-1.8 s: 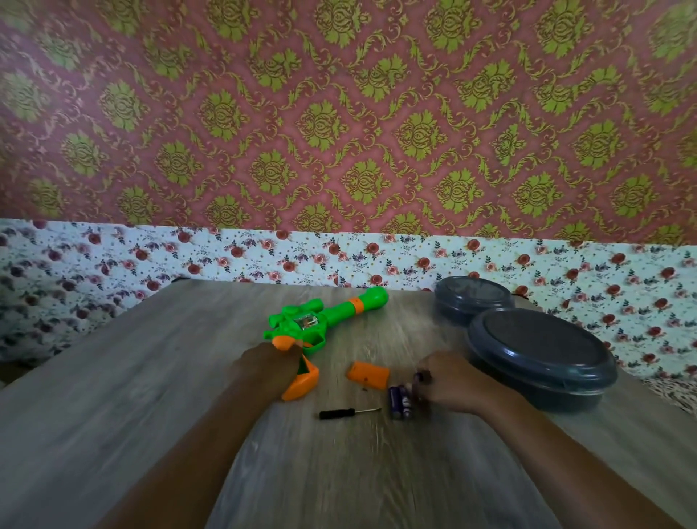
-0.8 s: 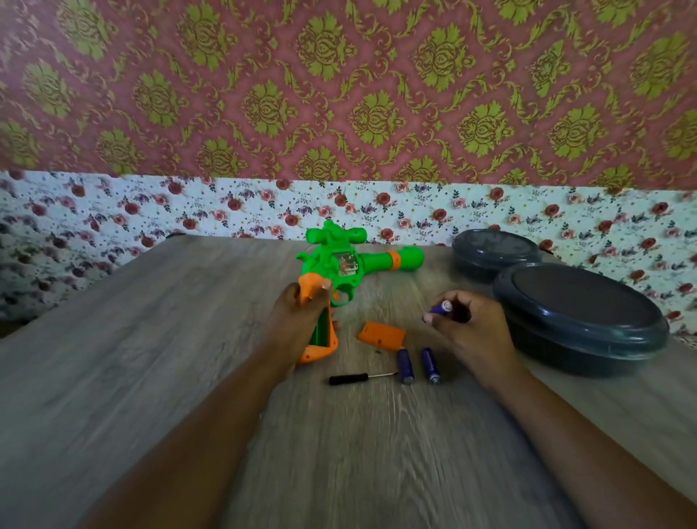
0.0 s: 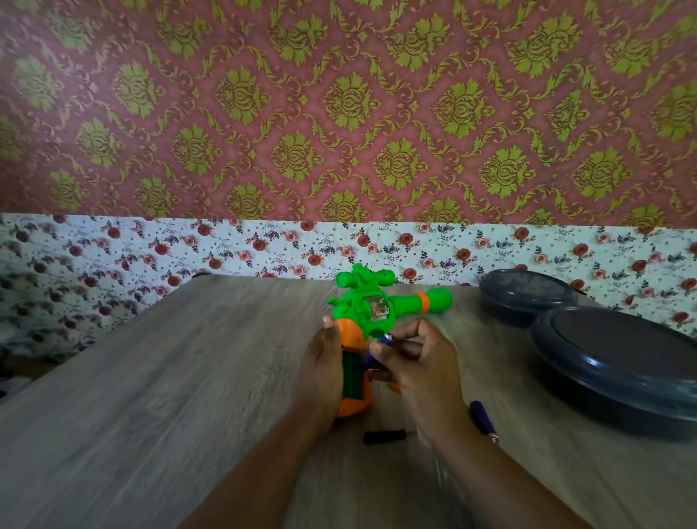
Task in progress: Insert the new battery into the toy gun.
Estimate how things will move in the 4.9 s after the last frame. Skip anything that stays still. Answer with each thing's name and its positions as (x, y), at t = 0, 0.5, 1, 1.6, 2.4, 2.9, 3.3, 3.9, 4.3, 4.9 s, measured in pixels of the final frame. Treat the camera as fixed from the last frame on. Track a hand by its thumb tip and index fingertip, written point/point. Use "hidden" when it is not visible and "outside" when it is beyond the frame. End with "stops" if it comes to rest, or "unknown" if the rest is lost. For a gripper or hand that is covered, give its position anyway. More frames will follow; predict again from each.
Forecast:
blue AA battery: (377, 350) (357, 375) (355, 376) (352, 376) (353, 375) (352, 372) hidden hidden hidden hidden
blue AA battery: (482, 420) (482, 420) (482, 420) (482, 420) (434, 370) (383, 380) (353, 385) (345, 369) hidden hidden
left hand: (325, 311)/(349, 329) (327, 315)/(355, 331) (323, 315)/(352, 327) (319, 317)/(334, 324) (318, 319)/(341, 329) (315, 309)/(336, 325) (312, 316)/(341, 331) (316, 315)/(355, 333) (345, 327)/(367, 341) (362, 339)/(367, 349)
right hand: (371, 345)/(389, 339) (372, 368)/(350, 359) (370, 379)/(357, 378) (466, 403)/(482, 401) (427, 347)/(418, 346) (362, 389)/(364, 382) (352, 365)/(356, 357) (363, 401)/(359, 384) (357, 346)/(383, 360) (409, 325)/(431, 349)

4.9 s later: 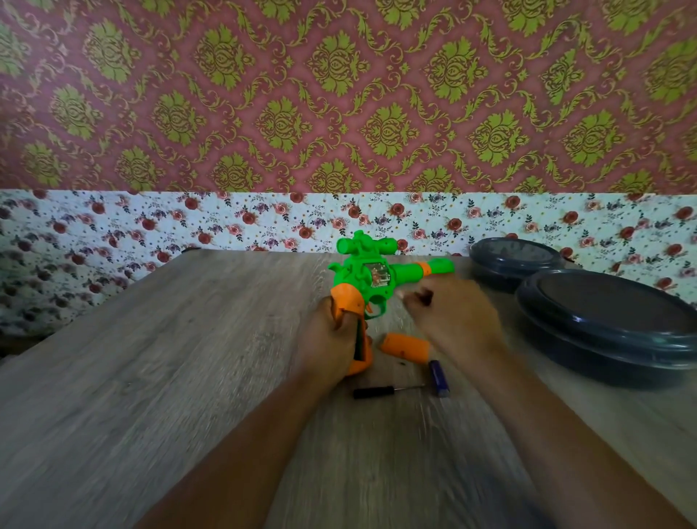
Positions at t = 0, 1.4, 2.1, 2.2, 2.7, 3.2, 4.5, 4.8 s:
blue AA battery: (438, 377) (367, 338) (363, 355) (361, 351) (351, 355) hidden (345, 339) (345, 339)
orange battery cover: (405, 348) hidden hidden hidden hidden hidden (405, 347) (433, 351)
left hand: (352, 303)/(357, 313) (349, 305)/(354, 314) (341, 306)/(347, 319) (340, 309)/(346, 318) (334, 310)/(344, 318) (344, 310)/(348, 313) (319, 285)/(341, 307) (318, 293)/(350, 315)
right hand: (398, 287)/(419, 310) (373, 343)/(359, 332) (357, 365)/(337, 345) (361, 355)/(344, 345) (358, 360)/(335, 336) (351, 349)/(339, 337) (426, 353)/(386, 331) (439, 355)/(418, 331)

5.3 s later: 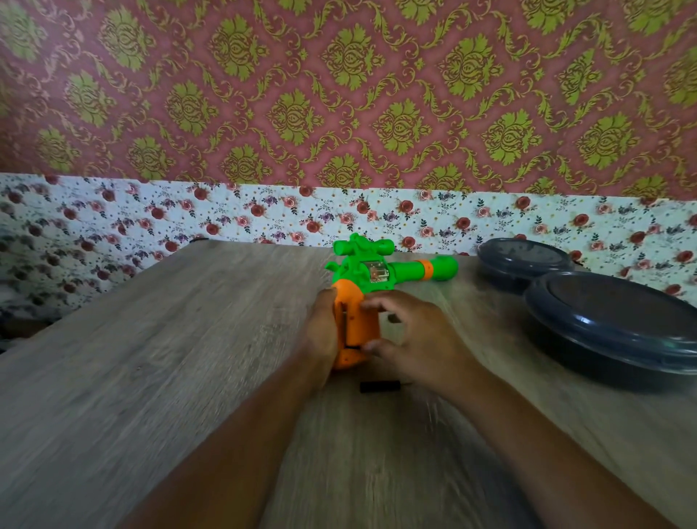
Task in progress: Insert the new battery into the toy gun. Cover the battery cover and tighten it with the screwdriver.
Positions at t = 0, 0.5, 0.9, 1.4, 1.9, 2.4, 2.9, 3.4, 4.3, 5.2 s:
green and orange toy gun: (367, 278) (372, 276) (374, 275) (372, 273) (372, 274) (374, 274) (388, 274) stops
orange battery cover: (362, 324) (352, 328) (353, 327) (354, 325) (354, 325) (355, 326) (360, 337) (366, 332) (365, 330) (355, 339)
tiny screw: (408, 358) (408, 358) (408, 358) (408, 358) hidden hidden hidden hidden (376, 316) hidden
left hand: (333, 287)/(360, 305) (336, 295)/(359, 307) (341, 297)/(366, 299) (345, 293)/(345, 289) (344, 292)/(349, 289) (346, 293)/(351, 288) (364, 296)/(377, 289) (363, 295)/(368, 282) (360, 294)/(360, 283) (364, 297)/(379, 289)
right hand: (360, 344)/(356, 300) (352, 337)/(350, 305) (359, 336)/(356, 307) (418, 312)/(411, 309) (408, 355)/(402, 351) (400, 352)/(405, 354) (367, 323)/(368, 320) (391, 312)/(395, 333) (376, 316)/(380, 316) (362, 324)/(359, 326)

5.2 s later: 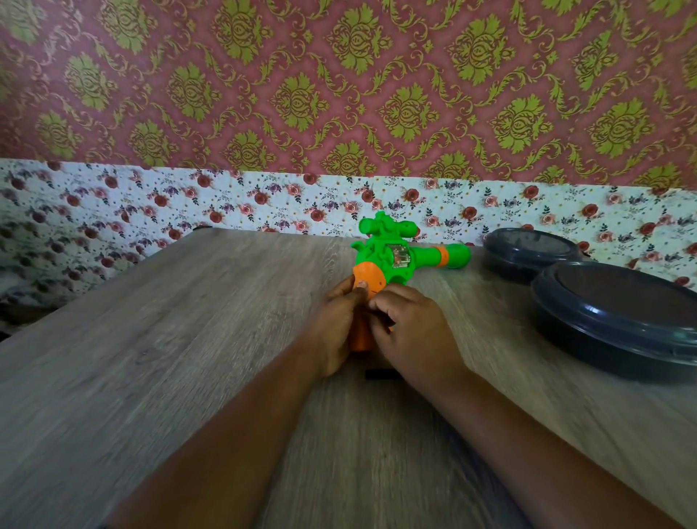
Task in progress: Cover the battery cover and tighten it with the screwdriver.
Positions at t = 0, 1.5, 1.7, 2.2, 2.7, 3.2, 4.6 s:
green and orange toy gun: (389, 262) (376, 262) (373, 262) (381, 259) (377, 257) (384, 258) (387, 260)
orange battery cover: (360, 327) (362, 316) (358, 313) (374, 305) (356, 307) (363, 313) (364, 317)
small black-handled screwdriver: (388, 374) (388, 374) (388, 374) (389, 376) (408, 294) (389, 292) (376, 308)
left hand: (369, 285)/(385, 277) (351, 280)/(372, 279) (347, 278)/(368, 286) (368, 292)/(380, 268) (338, 263)/(361, 268) (346, 270)/(350, 268) (349, 273)/(361, 274)
right hand: (368, 312)/(365, 314) (388, 318)/(358, 298) (378, 336)/(371, 330) (386, 378)/(380, 370) (403, 283)/(395, 275) (386, 292)/(390, 289) (366, 307)/(392, 315)

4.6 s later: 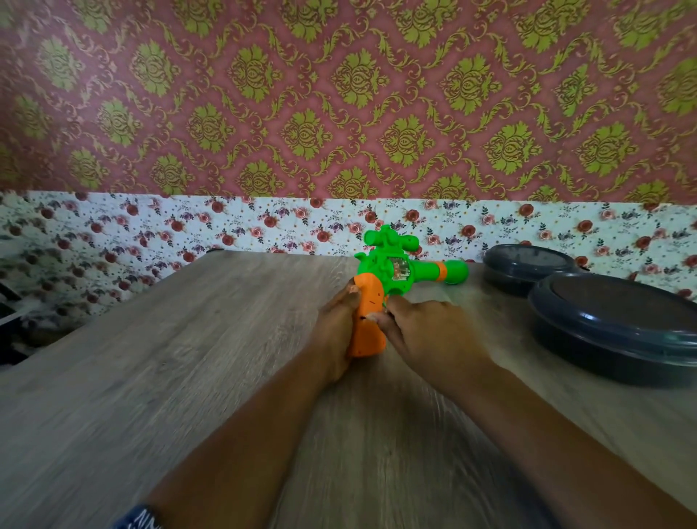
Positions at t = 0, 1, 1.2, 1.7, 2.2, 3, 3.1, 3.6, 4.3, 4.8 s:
left hand: (354, 286)/(365, 288) (351, 287)/(359, 288) (350, 286)/(359, 288) (354, 288)/(361, 289) (353, 287)/(361, 288) (354, 289)/(366, 290) (354, 288)/(366, 289) (362, 288)/(367, 286) (367, 284)/(362, 276) (356, 284)/(358, 275)
right hand: (369, 313)/(394, 322) (371, 312)/(381, 302) (370, 317)/(378, 304) (374, 307)/(383, 300) (366, 311)/(385, 305) (369, 306)/(373, 297) (374, 311)/(381, 303) (377, 335)/(380, 302) (377, 332)/(402, 333) (376, 310)/(375, 306)

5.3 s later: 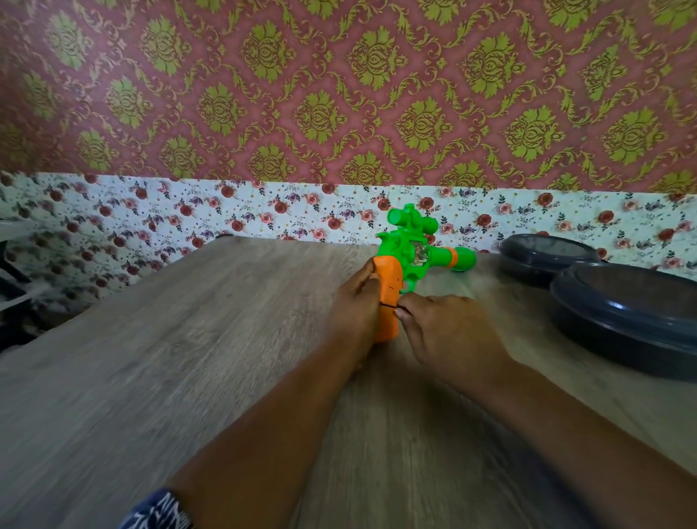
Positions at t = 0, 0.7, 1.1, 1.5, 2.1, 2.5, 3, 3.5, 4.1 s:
green and orange toy gun: (407, 256) (410, 257) (409, 257) (413, 256) (418, 258) (409, 256) (417, 257) (424, 258) (416, 256)
small black-handled screwdriver: (399, 309) (401, 309) (390, 304) (396, 306) (404, 315) (416, 310) (411, 314) (406, 319) hidden
left hand: (378, 271)/(374, 256) (376, 273)/(373, 255) (378, 275)/(373, 258) (384, 274)/(375, 254) (385, 277)/(384, 256) (382, 273)/(377, 258) (391, 273)/(385, 253) (394, 277)/(386, 252) (385, 275)/(381, 256)
right hand: (396, 311)/(406, 324) (405, 300)/(395, 308) (412, 328)/(404, 321) (398, 311)/(397, 322) (397, 313)/(395, 320) (403, 304)/(401, 307) (420, 336)/(413, 315) (409, 327)/(419, 319) (405, 325)/(399, 302)

